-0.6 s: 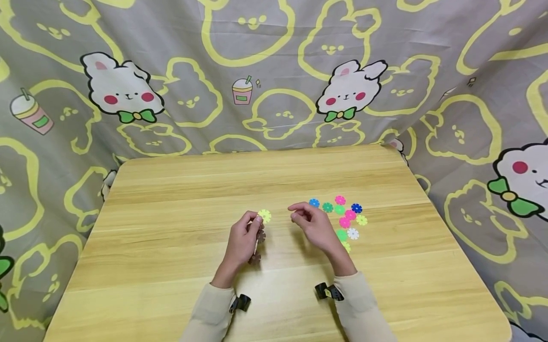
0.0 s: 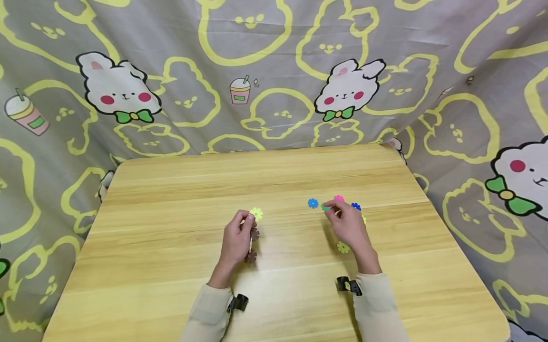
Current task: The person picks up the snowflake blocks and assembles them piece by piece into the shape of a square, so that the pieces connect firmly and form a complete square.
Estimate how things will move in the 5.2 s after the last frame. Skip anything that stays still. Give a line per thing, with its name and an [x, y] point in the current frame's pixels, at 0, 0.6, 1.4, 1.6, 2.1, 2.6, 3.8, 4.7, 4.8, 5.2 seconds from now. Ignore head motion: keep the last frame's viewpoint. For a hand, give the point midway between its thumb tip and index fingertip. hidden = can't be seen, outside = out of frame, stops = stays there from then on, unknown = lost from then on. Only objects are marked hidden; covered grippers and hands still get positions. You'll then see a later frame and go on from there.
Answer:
light green snowflake block: [340, 235] [340, 235] [340, 231] [340, 232] [340, 231] [337, 227] [289, 214] [272, 214] [270, 214] [267, 215]
right hand: [327, 209] [338, 221] [338, 233] [338, 233] [338, 236] [333, 231] [289, 216] [273, 219] [272, 219] [268, 220]

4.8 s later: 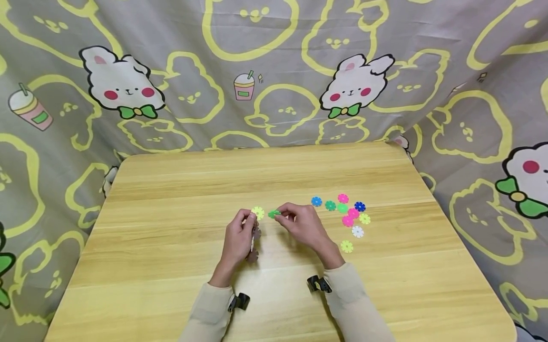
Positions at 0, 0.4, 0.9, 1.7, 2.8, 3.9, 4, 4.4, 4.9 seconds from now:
right hand: [275, 218] [271, 218] [270, 219] [269, 218] [297, 211] [345, 209] [347, 210] [350, 214] [349, 219]

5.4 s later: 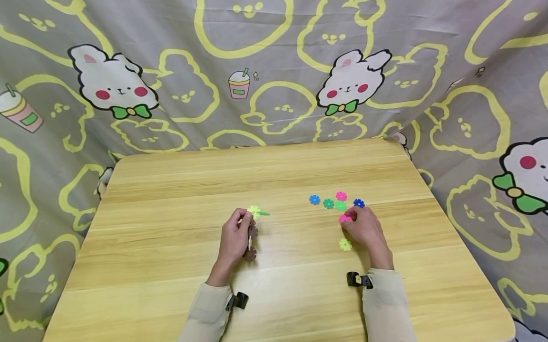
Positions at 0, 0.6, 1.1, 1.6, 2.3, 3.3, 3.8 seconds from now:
pink snowflake block: [345, 219] [347, 218] [323, 210] [315, 207] [297, 209] [277, 214] [275, 215]
right hand: [346, 220] [342, 219] [321, 209] [314, 206] [296, 210] [275, 215] [274, 215]

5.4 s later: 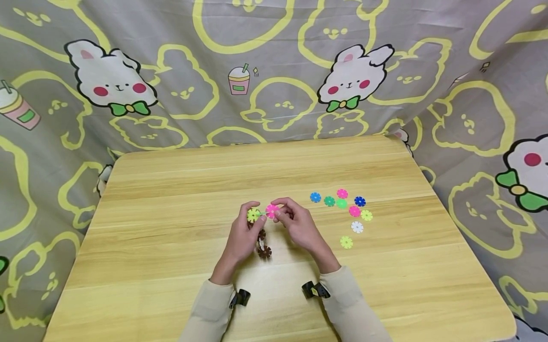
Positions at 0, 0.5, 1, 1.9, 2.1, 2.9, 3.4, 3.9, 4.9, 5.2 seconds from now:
pink snowflake block: [355, 212] [355, 212] [355, 212] [355, 212] [353, 212] [355, 215] [359, 217] [352, 214] [319, 204] [310, 203]
right hand: [273, 209] [271, 210] [305, 200] [352, 209] [351, 213] [353, 215] [358, 218] [351, 214] [320, 207] [310, 206]

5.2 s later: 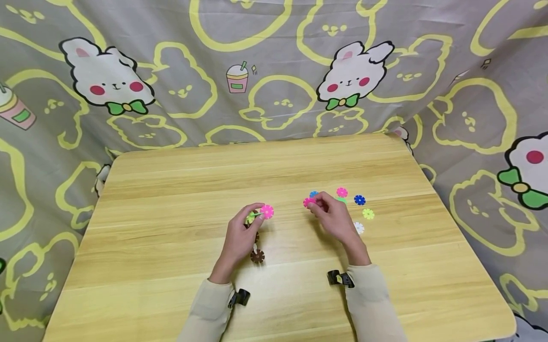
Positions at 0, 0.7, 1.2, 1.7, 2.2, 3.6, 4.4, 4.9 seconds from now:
pink snowflake block: [309, 202] [288, 206] [283, 209] [280, 211] stops
right hand: [310, 206] [288, 209] [282, 212] [280, 214] [281, 215] [300, 206] [331, 206] [347, 210]

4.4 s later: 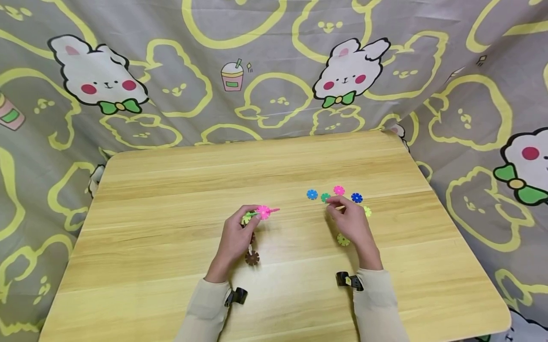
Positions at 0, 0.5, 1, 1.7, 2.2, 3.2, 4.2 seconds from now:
white snowflake block: hidden hidden hidden [354, 223] [355, 221] [336, 210] [292, 204]
right hand: [328, 205] [344, 209] [350, 216] [355, 220] [354, 222] [337, 207] [292, 202]

